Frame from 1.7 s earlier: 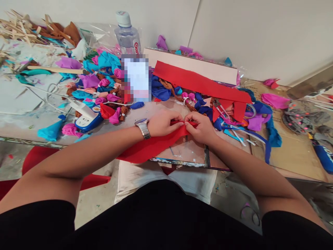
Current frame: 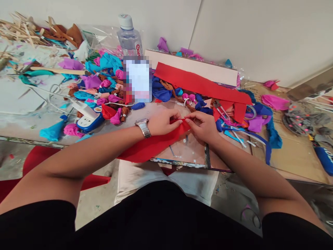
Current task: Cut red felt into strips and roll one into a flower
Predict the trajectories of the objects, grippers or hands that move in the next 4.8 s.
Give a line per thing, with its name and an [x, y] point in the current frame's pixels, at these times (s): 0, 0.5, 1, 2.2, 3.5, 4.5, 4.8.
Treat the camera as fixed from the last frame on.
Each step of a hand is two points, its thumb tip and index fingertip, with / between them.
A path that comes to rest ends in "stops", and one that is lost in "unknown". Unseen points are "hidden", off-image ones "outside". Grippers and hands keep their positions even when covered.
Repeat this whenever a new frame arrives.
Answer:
left hand: [182, 122]/[178, 123] [183, 123]/[181, 124] [182, 123]/[181, 125] [183, 125]/[181, 125] [180, 126]/[177, 129] [174, 126]/[176, 130] [180, 123]/[177, 129]
right hand: [186, 120]/[184, 119] [185, 122]/[183, 120] [185, 122]/[184, 122] [183, 121]/[185, 124] [184, 123]/[184, 124] [183, 127]/[180, 126] [182, 127]/[180, 126]

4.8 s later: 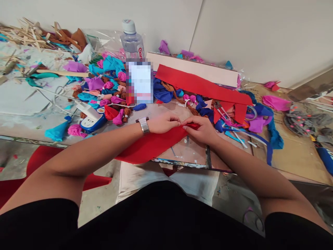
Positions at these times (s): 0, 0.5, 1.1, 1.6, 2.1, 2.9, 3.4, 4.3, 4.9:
left hand: [181, 124]/[178, 130] [181, 126]/[178, 130] [181, 126]/[177, 129] [181, 128]/[177, 130] [181, 128]/[179, 130] [182, 129]/[176, 133] [179, 130]/[176, 133] [178, 132]/[173, 135] [177, 132]/[174, 135]

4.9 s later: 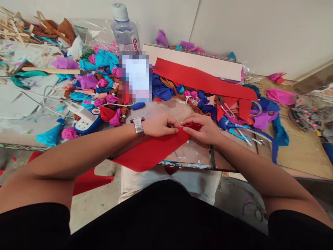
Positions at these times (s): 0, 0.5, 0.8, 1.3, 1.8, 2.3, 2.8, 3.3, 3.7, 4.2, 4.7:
red felt strip: [152, 151] [152, 151] [156, 152] [159, 151] [159, 151] [159, 151] [160, 150] [161, 150] [162, 150] [163, 149] [162, 153]

